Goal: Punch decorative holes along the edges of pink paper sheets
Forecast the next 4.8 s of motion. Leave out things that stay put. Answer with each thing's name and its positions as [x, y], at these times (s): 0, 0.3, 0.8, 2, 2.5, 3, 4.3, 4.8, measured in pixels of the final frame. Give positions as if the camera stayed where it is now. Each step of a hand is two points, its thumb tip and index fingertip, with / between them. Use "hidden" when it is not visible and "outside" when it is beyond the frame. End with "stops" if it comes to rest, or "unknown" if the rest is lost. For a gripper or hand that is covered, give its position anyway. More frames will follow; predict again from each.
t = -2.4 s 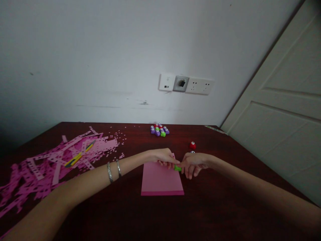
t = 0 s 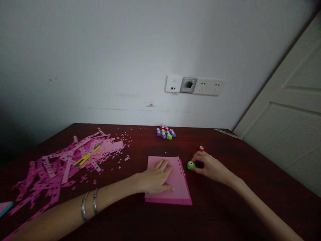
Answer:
green craft punch: [191, 165] [193, 162] stops
purple craft punch: [159, 133] [159, 133] [159, 133] [158, 133] [163, 138] [168, 157] [189, 172] [188, 172]
left hand: [175, 191]/[173, 167] [174, 190]/[173, 167] [175, 187]/[174, 165] [160, 136]/[158, 133] [164, 142]/[161, 138] [170, 163]/[166, 155] [151, 161]/[150, 156] [152, 162]/[149, 157]
right hand: [194, 167]/[191, 164] [196, 164]/[195, 162] [193, 160]/[189, 157] [184, 164]/[185, 170] [186, 165]/[185, 170] [185, 166]/[185, 170] [192, 176]/[189, 171] [191, 175]/[188, 172]

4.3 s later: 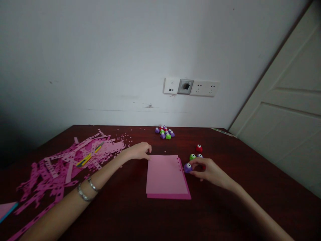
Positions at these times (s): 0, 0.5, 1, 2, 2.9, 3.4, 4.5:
left hand: [151, 160]/[150, 155] [152, 161]/[150, 156] [151, 157]/[149, 156] [152, 153]/[151, 152] stops

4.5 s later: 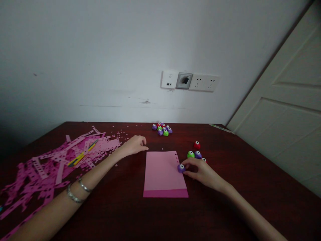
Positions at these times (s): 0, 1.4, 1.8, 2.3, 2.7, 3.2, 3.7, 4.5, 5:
purple craft punch: [181, 168] [181, 169] [181, 169] [181, 170] [182, 171] [181, 170] [181, 169] [189, 164] [193, 162]
left hand: [150, 149]/[146, 148] [176, 162]/[170, 167] [177, 163]/[172, 172] [185, 166]/[178, 173] [184, 168]/[176, 171] [181, 169]/[175, 171] [173, 178]/[168, 166] [169, 182]/[165, 167] [169, 182]/[165, 168]
right hand: [184, 171]/[181, 168] [184, 162]/[188, 171] [179, 165]/[187, 175] [178, 165]/[186, 175] [176, 167]/[186, 174] [174, 168]/[187, 174] [183, 167]/[186, 167] unknown

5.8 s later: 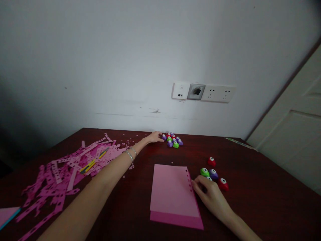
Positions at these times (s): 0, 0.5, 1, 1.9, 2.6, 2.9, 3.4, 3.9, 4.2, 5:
purple craft punch: [164, 137] [164, 137] [162, 136] [173, 173] [187, 194] [201, 188] [199, 190] stops
light pink paper sheet: [173, 189] [173, 189] [173, 189] [173, 189] [173, 189] [173, 189] [173, 188] [173, 188] [171, 184] [170, 180]
left hand: [164, 141]/[163, 136] [165, 141]/[164, 139] [163, 139]/[161, 137] [173, 175]/[170, 168] [184, 199]/[183, 185] [163, 167]/[161, 164] [157, 172]/[155, 166] [158, 167]/[156, 166] [157, 162]/[156, 162] [156, 159]/[156, 158]
right hand: [193, 182]/[195, 190] [193, 180]/[198, 190] [194, 180]/[198, 190] [194, 180]/[193, 183] [188, 196]/[185, 187] [200, 190]/[198, 184] [201, 194]/[199, 188] stops

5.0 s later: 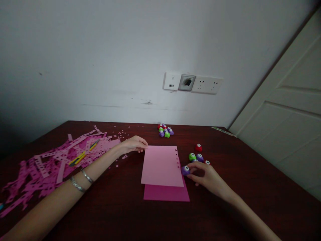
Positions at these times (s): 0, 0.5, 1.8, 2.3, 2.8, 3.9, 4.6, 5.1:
light pink paper sheet: [161, 165] [161, 165] [161, 166] [161, 165] [161, 165] [162, 169] [162, 172] [162, 172]
left hand: [148, 148]/[148, 147] [148, 148]/[148, 147] [148, 148]/[148, 147] [148, 148]/[148, 147] [148, 148]/[148, 147] [155, 157]/[153, 152] [161, 177]/[159, 162] [170, 161]/[163, 165]
right hand: [188, 175]/[185, 170] [187, 175]/[185, 170] [187, 177]/[184, 171] [187, 177]/[184, 171] [186, 177]/[183, 170] [184, 179]/[180, 173] [184, 178]/[180, 173] [183, 169]/[187, 175]

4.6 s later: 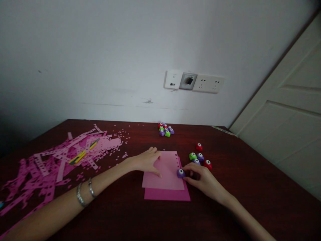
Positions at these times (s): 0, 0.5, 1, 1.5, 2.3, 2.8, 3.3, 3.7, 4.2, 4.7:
purple craft punch: [181, 173] [181, 173] [181, 175] [181, 176] [181, 174] [182, 174] [193, 171] [201, 169] stops
left hand: [161, 176]/[160, 161] [170, 161]/[163, 164] [185, 173]/[175, 177] [183, 176]/[177, 177] [175, 177]/[172, 168] [168, 184]/[166, 168] [168, 185]/[166, 169] [168, 185]/[166, 169] [167, 185]/[166, 169] [164, 144]/[161, 141]
right hand: [185, 177]/[181, 172] [184, 169]/[188, 174] [179, 171]/[187, 181] [178, 173]/[188, 179] [183, 171]/[186, 173] [184, 178]/[181, 174] unknown

